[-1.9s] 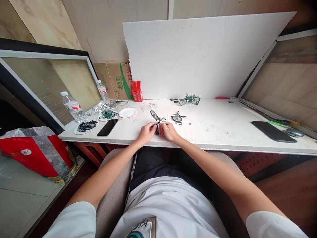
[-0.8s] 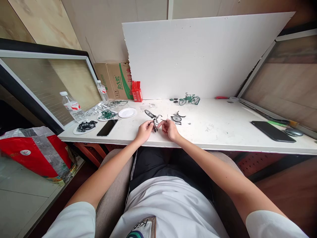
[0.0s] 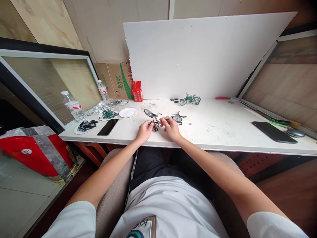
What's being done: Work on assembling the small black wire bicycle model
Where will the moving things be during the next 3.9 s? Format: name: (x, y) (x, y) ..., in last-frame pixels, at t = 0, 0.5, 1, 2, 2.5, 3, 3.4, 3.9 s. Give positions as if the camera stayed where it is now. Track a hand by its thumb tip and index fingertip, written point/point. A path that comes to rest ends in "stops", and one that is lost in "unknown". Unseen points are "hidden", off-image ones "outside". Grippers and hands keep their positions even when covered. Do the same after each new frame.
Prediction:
right hand: (162, 119)/(160, 121) (161, 120)/(159, 122) (161, 120)/(159, 122) (157, 124)/(155, 125) stops

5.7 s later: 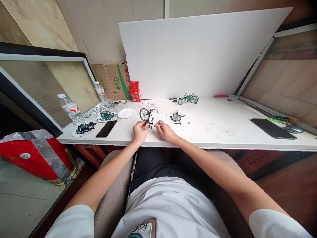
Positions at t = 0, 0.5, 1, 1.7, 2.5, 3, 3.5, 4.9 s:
left hand: (149, 124)/(149, 121) (154, 124)/(152, 119) (155, 127)/(153, 121) (155, 127)/(153, 122) (152, 125)/(151, 120) (152, 124)/(150, 119) (153, 126)/(151, 121) (149, 123)/(148, 119)
right hand: (155, 124)/(156, 128) (158, 121)/(154, 122) (155, 124)/(154, 123) (156, 124)/(154, 122) (159, 121)/(156, 122) (162, 118)/(158, 116) (157, 121)/(157, 122) (156, 123)/(154, 123)

